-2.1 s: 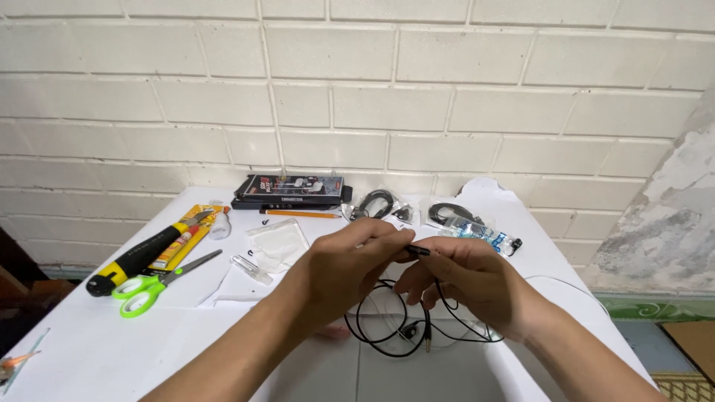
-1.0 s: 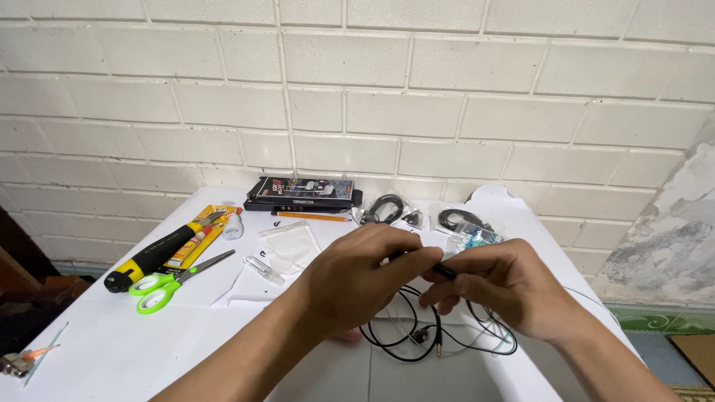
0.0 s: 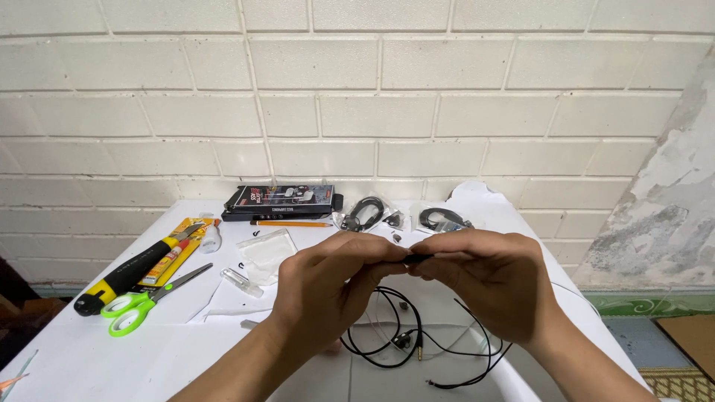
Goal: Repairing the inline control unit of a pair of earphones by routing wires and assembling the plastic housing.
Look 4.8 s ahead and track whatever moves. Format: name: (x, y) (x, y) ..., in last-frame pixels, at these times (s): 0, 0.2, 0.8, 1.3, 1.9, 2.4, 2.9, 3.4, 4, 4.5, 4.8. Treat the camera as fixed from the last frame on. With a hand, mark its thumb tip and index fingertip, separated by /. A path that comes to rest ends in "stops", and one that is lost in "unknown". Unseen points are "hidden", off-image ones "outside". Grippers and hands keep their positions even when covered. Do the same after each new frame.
black plastic inline control housing: (413, 259) (412, 257) (400, 245) (403, 246) (414, 246) (417, 252) (420, 254) (418, 253) (422, 258) (416, 265) (420, 266)
left hand: (395, 262)/(401, 254) (391, 256)/(396, 250) (383, 250)/(387, 238) (383, 251)/(387, 242) (393, 247)/(399, 242) (395, 248)/(403, 245) (400, 253)/(406, 250) (394, 252)/(400, 251) (398, 255)/(403, 253) (366, 248)/(394, 237) (408, 272)/(411, 264)
right hand: (425, 269)/(420, 256) (427, 267)/(424, 253) (471, 378)/(457, 343) (434, 332)/(440, 339) (447, 264)/(451, 264) (445, 280)/(437, 263) (443, 262)/(443, 262) (441, 260)/(434, 261) (444, 263)/(436, 264) (436, 266)/(429, 273) (435, 267)/(426, 270)

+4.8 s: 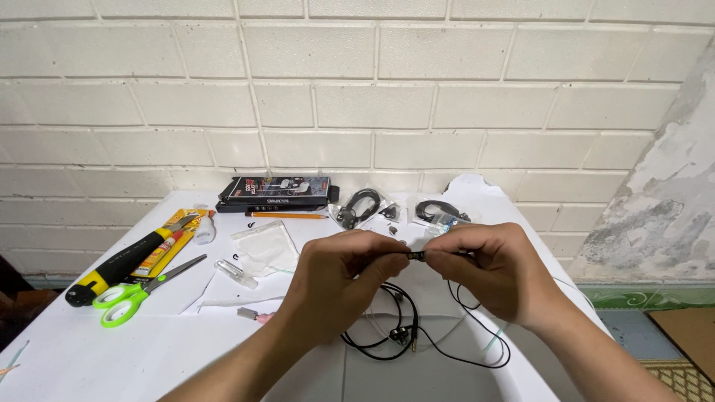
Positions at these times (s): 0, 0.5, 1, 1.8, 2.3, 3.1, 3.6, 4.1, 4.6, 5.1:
black plastic inline control housing: (414, 256) (418, 241) (410, 249) (415, 256) (416, 255) (404, 260) (402, 264) (410, 250) (417, 231) (413, 233)
left hand: (402, 261)/(405, 253) (382, 240)/(387, 235) (385, 245)/(396, 243) (395, 256)/(405, 248) (398, 252)/(409, 254) (378, 262)/(394, 250) (386, 268)/(392, 254) (377, 241)/(392, 247) (361, 289)/(368, 294) (369, 340)/(372, 338)
right hand: (429, 257)/(420, 260) (441, 242)/(440, 257) (424, 253)/(417, 256) (414, 264)/(410, 258) (415, 266)/(411, 261) (412, 265)/(411, 262) (411, 272)/(410, 264) (424, 260)/(419, 252) (432, 244)/(432, 249) (429, 247)/(428, 249)

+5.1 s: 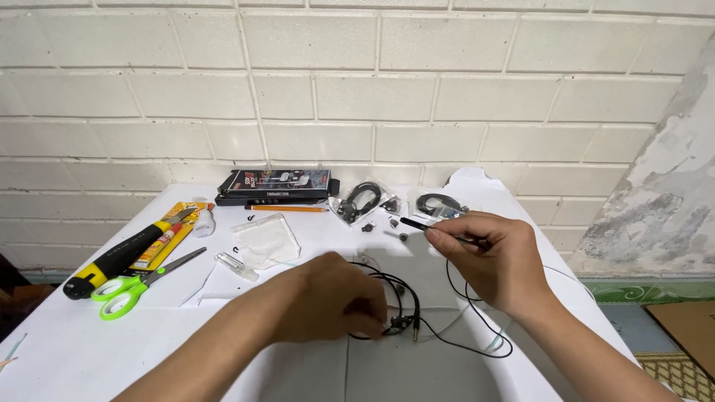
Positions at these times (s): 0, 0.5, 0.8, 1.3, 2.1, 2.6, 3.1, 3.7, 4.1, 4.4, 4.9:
black plastic inline control housing: (416, 224) (410, 234) (412, 238) (408, 250) (410, 248) (407, 251) (405, 249) (398, 252) (397, 253) (401, 254) (401, 259)
left hand: (372, 330)/(375, 329) (387, 246)/(401, 249) (392, 256)/(398, 247) (394, 258)/(396, 244) (399, 249)/(398, 242) (399, 249)/(396, 252) (397, 260)/(394, 238) (379, 256)/(386, 261) (378, 251)/(385, 255) (379, 253)/(391, 255) (379, 255)/(395, 257)
right hand: (432, 238)/(431, 240) (424, 245)/(422, 245) (422, 248)/(420, 245) (416, 259)/(413, 252) (415, 257)/(413, 246) (415, 258)/(414, 250) (424, 248)/(420, 258) (406, 259)/(399, 249) (406, 260)/(397, 250) (410, 249)/(409, 278) (407, 256)/(402, 278)

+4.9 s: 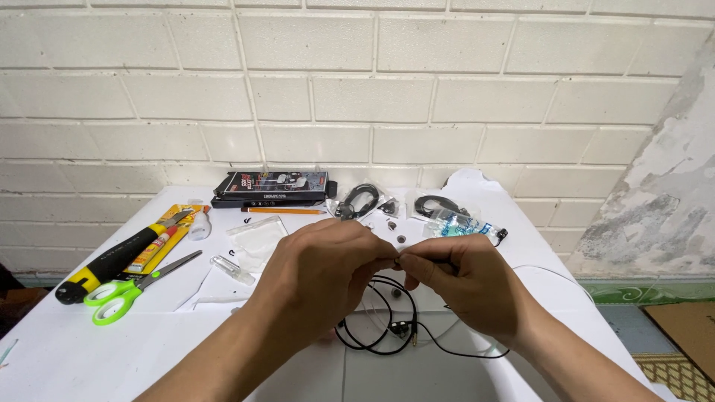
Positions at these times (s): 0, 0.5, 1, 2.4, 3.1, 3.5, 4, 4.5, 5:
black plastic inline control housing: (398, 262) (394, 259) (395, 255) (395, 256) (396, 246) (394, 251) (396, 252) (393, 268) (393, 266)
left hand: (376, 258)/(392, 261) (386, 261)/(396, 259) (383, 256)/(391, 256) (382, 259)/(387, 268) (381, 248)/(388, 241) (376, 251)/(377, 257) (379, 254)/(376, 264) (386, 266)/(388, 275) (331, 292)/(343, 290)
right hand: (404, 259)/(398, 282) (399, 261)/(391, 262) (402, 256)/(396, 261) (400, 261)/(395, 260) (409, 250)/(402, 255) (403, 255)/(396, 247) (403, 257)/(394, 249) (398, 266)/(389, 275) (400, 265)/(390, 275)

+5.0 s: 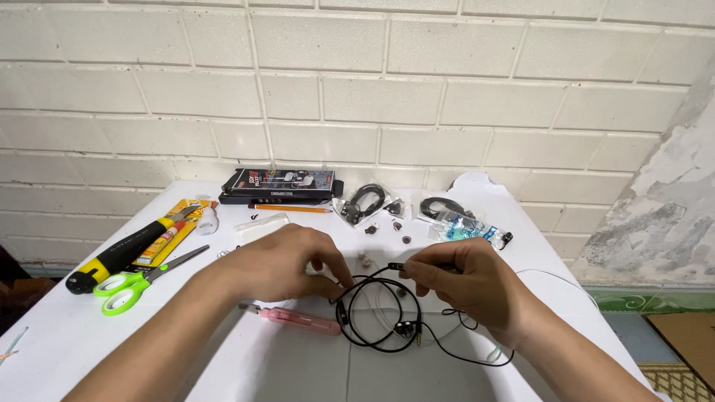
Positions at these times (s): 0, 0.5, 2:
black earphone cable: (419, 313) (419, 312) (397, 312)
left hand: (336, 291)/(349, 289) (334, 298)/(338, 301) (412, 284)/(402, 252)
right hand: (407, 266)/(396, 276) (404, 274)/(398, 284) (418, 262)/(412, 275)

